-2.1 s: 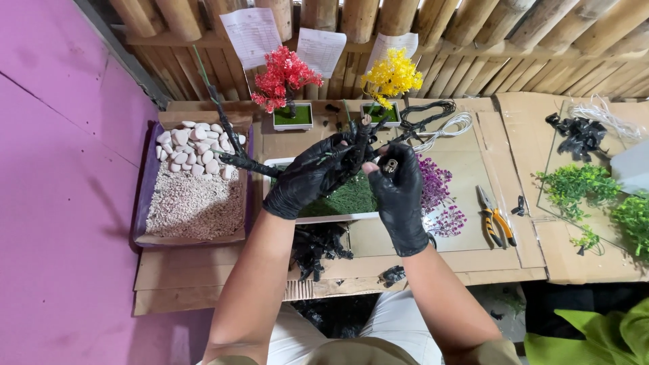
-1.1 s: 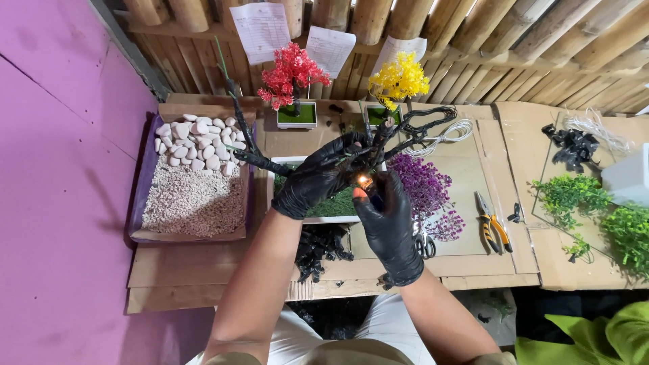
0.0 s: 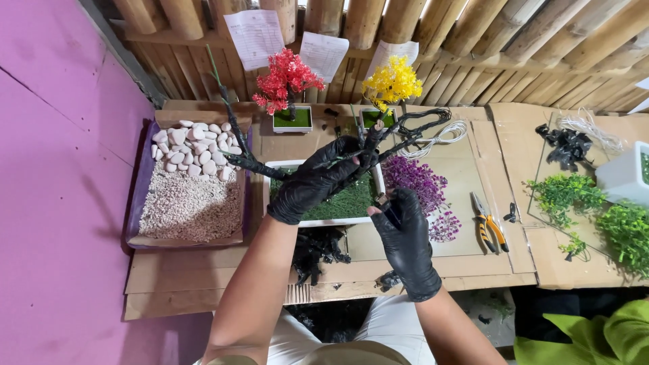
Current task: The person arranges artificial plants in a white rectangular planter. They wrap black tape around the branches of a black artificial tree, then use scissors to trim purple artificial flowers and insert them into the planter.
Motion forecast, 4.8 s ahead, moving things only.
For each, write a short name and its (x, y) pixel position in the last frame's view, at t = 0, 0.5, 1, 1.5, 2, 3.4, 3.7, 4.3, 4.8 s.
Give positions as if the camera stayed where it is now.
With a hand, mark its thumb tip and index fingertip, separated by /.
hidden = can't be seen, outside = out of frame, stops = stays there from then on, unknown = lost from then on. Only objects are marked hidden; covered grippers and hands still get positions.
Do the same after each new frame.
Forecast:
blue lighter: (388, 210) (394, 220) (391, 212) (379, 201) (381, 190) (349, 227) (364, 233) (353, 223) (369, 211)
left hand: (359, 152)/(356, 134) (393, 172)/(372, 143) (338, 181)/(346, 171) (333, 171)/(333, 160) (329, 174)/(329, 164) (347, 163)/(344, 150) (349, 161)/(353, 154) (336, 161)/(345, 155) (342, 173)/(338, 151)
right hand: (369, 207)/(388, 196) (377, 219)/(393, 210) (375, 211)/(383, 205) (359, 197)/(379, 187) (367, 190)/(388, 179) (350, 218)/(345, 208) (366, 230)/(361, 217) (348, 226)/(344, 223) (363, 209)/(363, 214)

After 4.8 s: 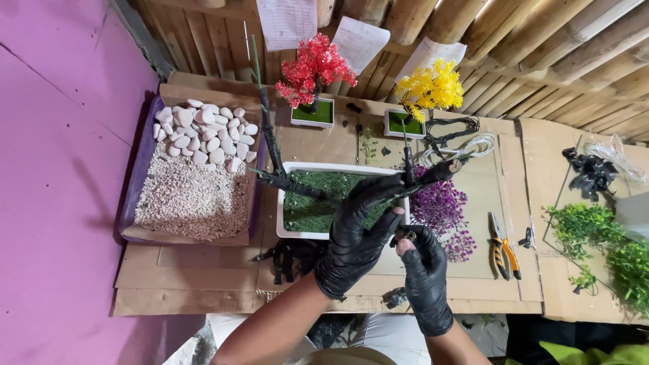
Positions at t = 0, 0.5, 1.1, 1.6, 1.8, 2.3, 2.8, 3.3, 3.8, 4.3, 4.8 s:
blue lighter: (405, 238) (402, 256) (375, 322) (378, 302) (379, 294) (383, 274) (389, 267) stops
left hand: (396, 206)/(397, 181) (402, 223)/(402, 197) (337, 353)/(330, 317) (329, 346)/(325, 312) (329, 345)/(323, 312) (326, 346)/(324, 317) (327, 349)/(326, 318) (333, 350)/(326, 318) (344, 357)/(325, 314) (343, 359)/(323, 308) (337, 351)/(325, 304)
right hand: (402, 239)/(398, 241) (396, 260)/(392, 251) (376, 328)/(377, 309) (376, 325)/(379, 305) (377, 326)/(379, 306) (387, 280)/(384, 277) (387, 304)/(402, 280) (378, 304)/(406, 276) (386, 307)/(411, 277) (449, 240)/(463, 223) (469, 219)/(470, 212)

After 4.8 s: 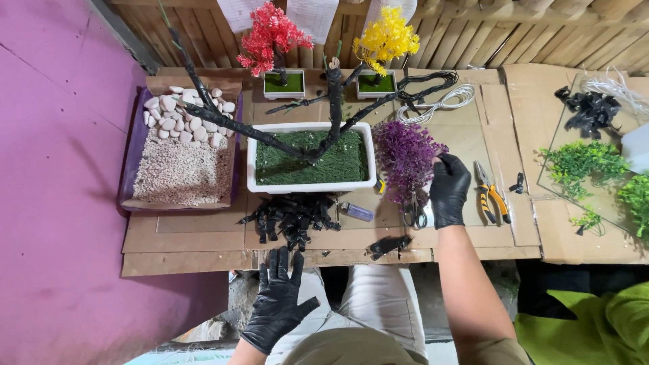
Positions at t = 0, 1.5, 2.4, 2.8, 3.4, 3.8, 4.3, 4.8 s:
purple artificial flower sprig: (434, 152) (384, 177) (400, 175) (399, 185) (474, 106) outside outside outside
left hand: (320, 300)/(299, 253) (388, 172)/(390, 156) (397, 170)/(396, 168) (403, 179)/(400, 169) (330, 154)/(303, 141) (320, 73)/(308, 55) (344, 62)/(340, 57) (339, 63)/(337, 60)
right hand: (434, 161)/(435, 154) (383, 227)/(379, 233) (392, 218)/(389, 217) (374, 221)/(376, 220) (402, 145)/(406, 131) (367, 35)/(367, 26) (338, 24)/(349, 22) (331, 30)/(342, 24)

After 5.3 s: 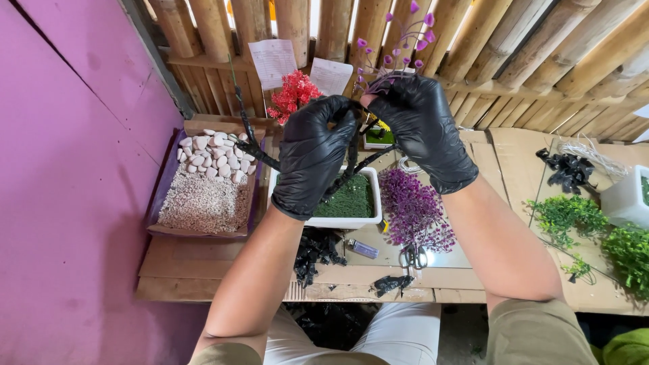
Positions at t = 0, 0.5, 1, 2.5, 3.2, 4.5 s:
purple artificial flower sprig: (396, 51) (394, 56) (397, 64) (365, 85) (404, 192) (395, 198)
left hand: (359, 110)/(358, 109) (355, 113)/(358, 106) (346, 116)/(349, 106) (363, 87)/(368, 95) (409, 202)/(408, 202) (388, 194)/(389, 188)
right hand: (353, 98)/(360, 92) (355, 99)/(358, 88) (365, 104)/(370, 83) (447, 177)/(452, 159) (426, 227)/(430, 225) (391, 210)/(394, 204)

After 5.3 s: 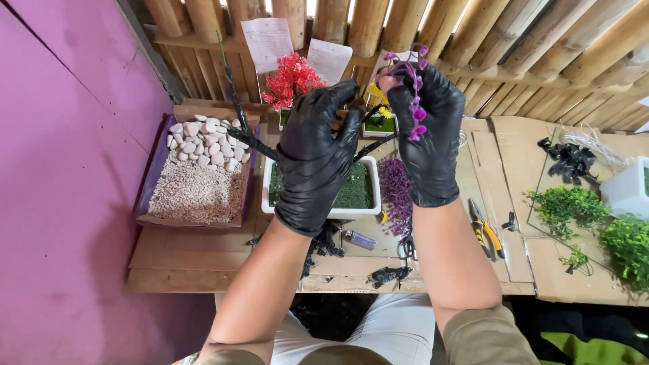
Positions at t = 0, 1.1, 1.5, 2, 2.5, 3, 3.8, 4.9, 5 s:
purple artificial flower sprig: (414, 89) (388, 79) (382, 91) (374, 86) (375, 96) (383, 98) (384, 93) (367, 90) (373, 85)
left hand: (351, 106)/(354, 87) (352, 105)/(356, 90) (369, 92)/(363, 97) (364, 92)/(366, 88) (368, 95)/(361, 82) (362, 98)/(359, 85) (362, 78)/(362, 76) (355, 90)/(359, 84) (356, 90)/(358, 85)
right hand: (384, 82)/(380, 77) (363, 77)/(366, 68) (362, 82)/(366, 73) (356, 82)/(357, 70) (359, 85)/(359, 67) (367, 92)/(372, 71) (354, 95)/(363, 84) (363, 103)/(362, 82) (363, 105)/(363, 83)

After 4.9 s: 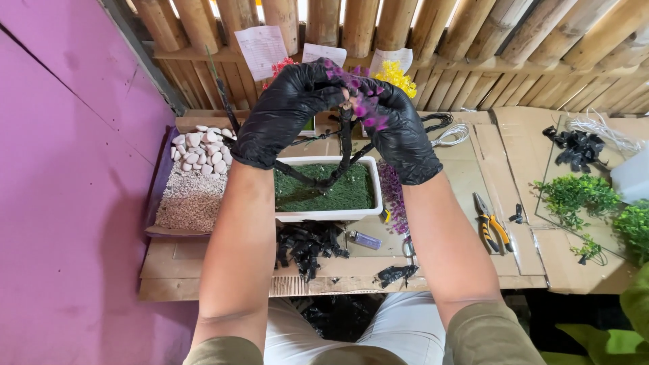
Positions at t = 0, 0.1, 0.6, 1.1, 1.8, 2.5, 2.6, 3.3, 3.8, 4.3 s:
purple artificial flower sprig: hidden hidden hidden hidden (448, 223) (445, 226) (444, 224) (450, 189) (424, 200) (409, 194)
left hand: (347, 92)/(350, 86) (348, 93)/(350, 87) (348, 95)/(353, 94) (301, 98)/(314, 86) (324, 230)/(313, 206) (326, 234)/(318, 208) (326, 233)/(318, 208) (326, 233)/(317, 209) (407, 226)/(399, 205) (397, 209)/(395, 210)
right hand: (357, 104)/(356, 83) (358, 106)/(357, 84) (359, 105)/(356, 83) (435, 108)/(418, 114) (395, 208)/(401, 190) (449, 224)/(467, 215) (442, 228)/(459, 219) (462, 191)/(469, 191) (426, 205)/(439, 200) (436, 205)/(437, 192)

